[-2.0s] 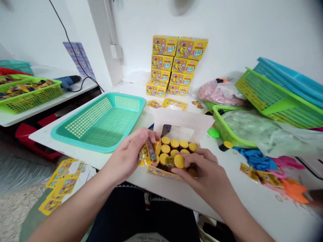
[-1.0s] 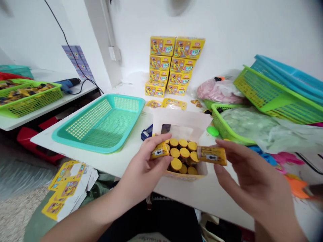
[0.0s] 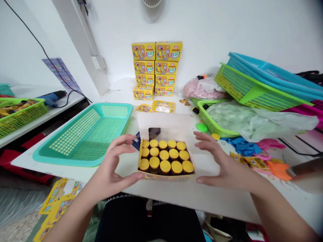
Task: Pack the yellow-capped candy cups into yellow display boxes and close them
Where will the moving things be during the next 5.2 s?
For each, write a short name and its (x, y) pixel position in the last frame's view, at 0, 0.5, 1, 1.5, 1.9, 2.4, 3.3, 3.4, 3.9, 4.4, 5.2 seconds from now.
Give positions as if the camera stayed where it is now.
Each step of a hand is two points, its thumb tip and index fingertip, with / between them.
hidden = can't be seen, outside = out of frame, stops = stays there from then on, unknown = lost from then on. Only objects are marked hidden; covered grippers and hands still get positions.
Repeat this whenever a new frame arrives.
yellow display box with window lid: (166, 160) (167, 156) (173, 158) (174, 156) (170, 159) (170, 156) stops
left hand: (141, 174)/(137, 153) (148, 171)/(147, 140) (155, 177)/(152, 146) (150, 174)/(153, 151) (154, 167)/(155, 161) (158, 165)/(158, 158) (160, 164)/(161, 157) (160, 163)/(161, 157) (161, 164)/(161, 158) (159, 166)/(162, 158) (159, 166)/(163, 164)
right hand: (197, 178)/(192, 147) (191, 174)/(191, 152) (197, 175)/(194, 153) (196, 181)/(197, 161) (200, 202)/(188, 165) (192, 176)/(189, 162) (197, 172)/(191, 156) (197, 172)/(191, 157) (198, 171)/(191, 157) (199, 171)/(193, 162) (200, 171)/(196, 162)

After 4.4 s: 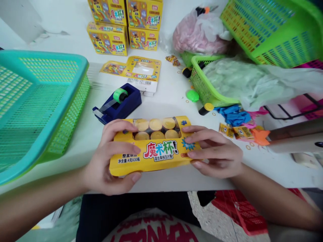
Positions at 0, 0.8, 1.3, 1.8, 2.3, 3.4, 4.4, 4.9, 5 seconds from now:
yellow display box with window lid: (155, 145) (156, 144) (156, 143) (158, 141) (162, 146) (163, 149) stops
left hand: (134, 164)/(137, 153) (136, 160)/(140, 161) (138, 179)/(140, 162) (144, 167)/(142, 163) unknown
right hand: (194, 160)/(189, 154) (193, 159)/(194, 154) (184, 161)/(187, 162) (177, 158)/(175, 156) (184, 153)/(186, 156) (185, 155)/(187, 158) stops

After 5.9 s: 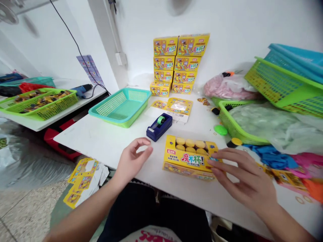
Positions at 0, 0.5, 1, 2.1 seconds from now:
piece of clear tape: (150, 145) (186, 189) (193, 169) (189, 164)
left hand: (151, 147)/(149, 145) (183, 191)/(184, 189) (192, 171)/(171, 171) (188, 166)/(169, 166)
right hand: (212, 167)/(206, 160) (189, 187)/(189, 186) (196, 167)/(197, 167) (192, 164)/(194, 161)

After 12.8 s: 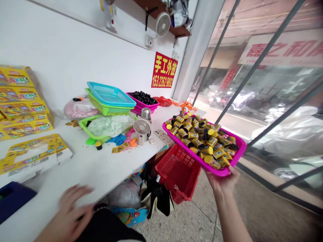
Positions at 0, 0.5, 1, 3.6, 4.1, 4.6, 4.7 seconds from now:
dark blue tape dispenser: (13, 200) (13, 200) (13, 200) outside outside outside outside
pink basket of candy cups: (203, 141) (199, 234) outside hidden hidden hidden hidden
flat yellow box blank: (31, 155) (31, 155) (31, 155) (31, 155) (31, 155) (24, 169) (35, 173)
left hand: (110, 196)/(115, 187) (128, 165)/(140, 162) outside unknown
right hand: (228, 167)/(223, 153) outside/(239, 229) (166, 236)/(152, 220) outside outside (21, 195)/(18, 186) (41, 196)/(34, 194)

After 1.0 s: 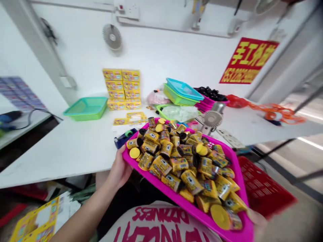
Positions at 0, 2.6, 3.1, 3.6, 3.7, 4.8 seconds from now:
dark blue tape dispenser: (125, 138) (125, 142) (102, 146) (101, 143) (101, 142) (101, 128)
pink basket of candy cups: (186, 171) (57, 148) (58, 140) (57, 134) stops
flat yellow box blank: (130, 120) (130, 120) (130, 120) (134, 124) (138, 128) (149, 141)
left hand: (127, 145)/(136, 142) (9, 178)/(17, 169) (4, 160)/(22, 152) unknown
right hand: (243, 203)/(224, 189) (129, 142)/(128, 130) (105, 134)/(104, 132) (135, 136)/(133, 131) (143, 140)/(139, 138) (160, 134)/(161, 138)

